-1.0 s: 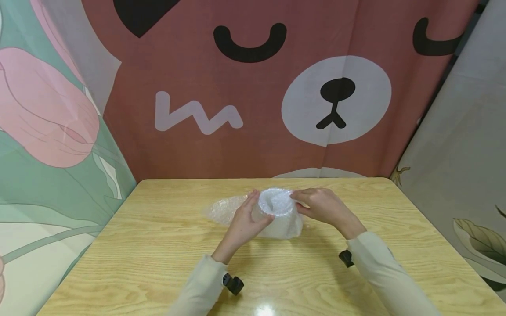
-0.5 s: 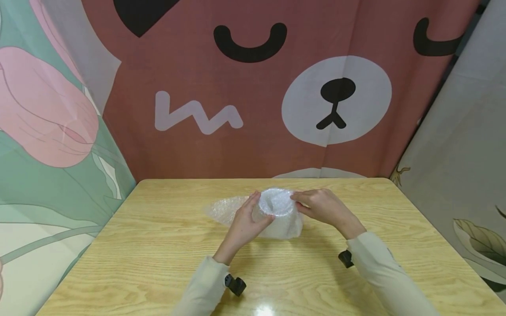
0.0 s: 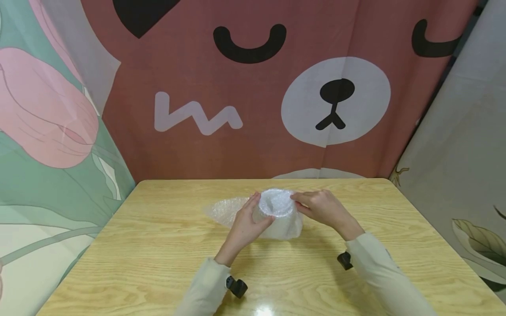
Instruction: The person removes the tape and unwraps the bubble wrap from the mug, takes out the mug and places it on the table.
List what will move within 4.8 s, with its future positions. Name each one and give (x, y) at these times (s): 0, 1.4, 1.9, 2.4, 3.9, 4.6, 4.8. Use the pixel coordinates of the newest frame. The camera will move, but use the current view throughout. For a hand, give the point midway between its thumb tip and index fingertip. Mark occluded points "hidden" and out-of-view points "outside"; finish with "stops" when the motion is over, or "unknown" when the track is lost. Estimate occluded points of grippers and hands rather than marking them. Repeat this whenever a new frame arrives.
right hand: (296, 202) (299, 193) (299, 200) (296, 207) (294, 197) (298, 191) (298, 190)

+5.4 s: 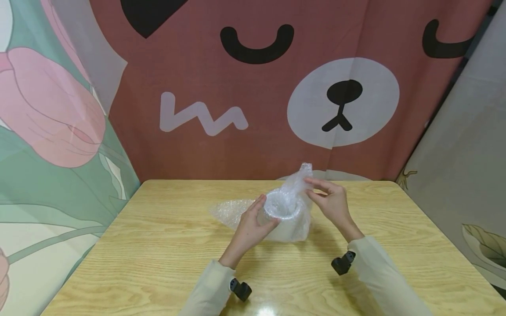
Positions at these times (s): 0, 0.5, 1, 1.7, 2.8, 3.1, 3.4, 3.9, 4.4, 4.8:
right hand: (308, 187) (312, 182) (315, 180) (317, 180) (320, 181) (321, 178) (321, 178) (304, 190) (298, 203) (298, 203)

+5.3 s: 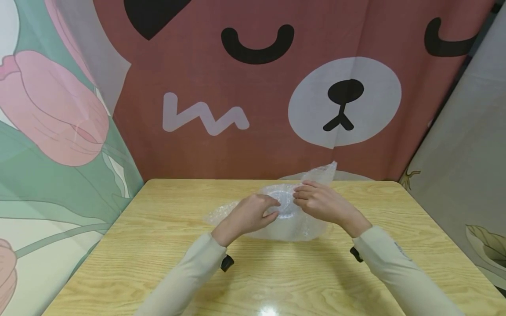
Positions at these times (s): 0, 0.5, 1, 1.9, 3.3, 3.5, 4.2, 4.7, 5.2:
right hand: (300, 202) (302, 199) (304, 197) (303, 195) (309, 181) (311, 178) (315, 175) (317, 172) (320, 172)

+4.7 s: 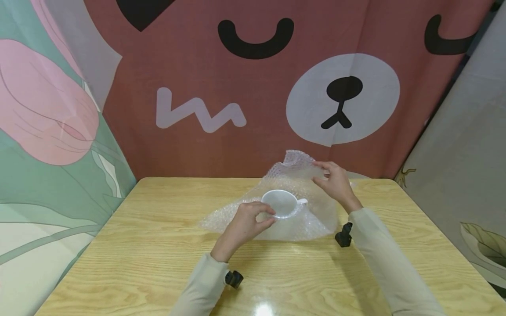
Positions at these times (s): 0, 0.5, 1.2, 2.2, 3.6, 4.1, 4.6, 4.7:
left hand: (278, 218) (278, 218) (278, 219) (277, 219) (278, 217) (277, 207) (264, 197) (262, 197)
right hand: (316, 171) (318, 170) (317, 175) (312, 197) (315, 203) (320, 197) (317, 203) (314, 205)

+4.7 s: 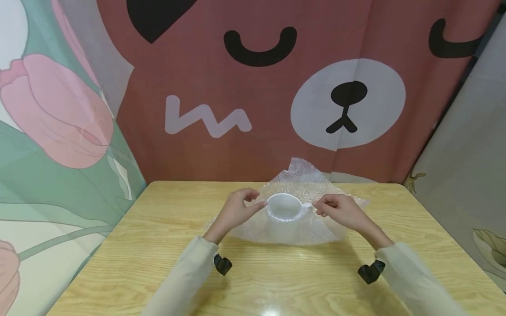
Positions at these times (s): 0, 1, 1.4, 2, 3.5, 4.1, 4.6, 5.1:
left hand: (265, 199) (262, 204) (259, 204) (258, 204) (256, 209) (253, 214) (255, 214) (254, 221)
right hand: (317, 208) (307, 214) (308, 213) (308, 212) (313, 216) (314, 220) (315, 219) (316, 227)

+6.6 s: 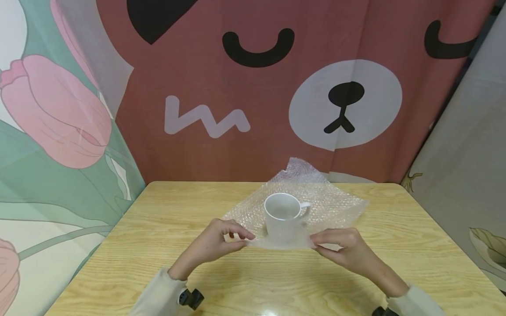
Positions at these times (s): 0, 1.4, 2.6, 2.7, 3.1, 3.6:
clear bubble wrap sheet: (285, 221) (283, 235) stops
left hand: (252, 243) (254, 251) (253, 275) (253, 276) (252, 276) (257, 266)

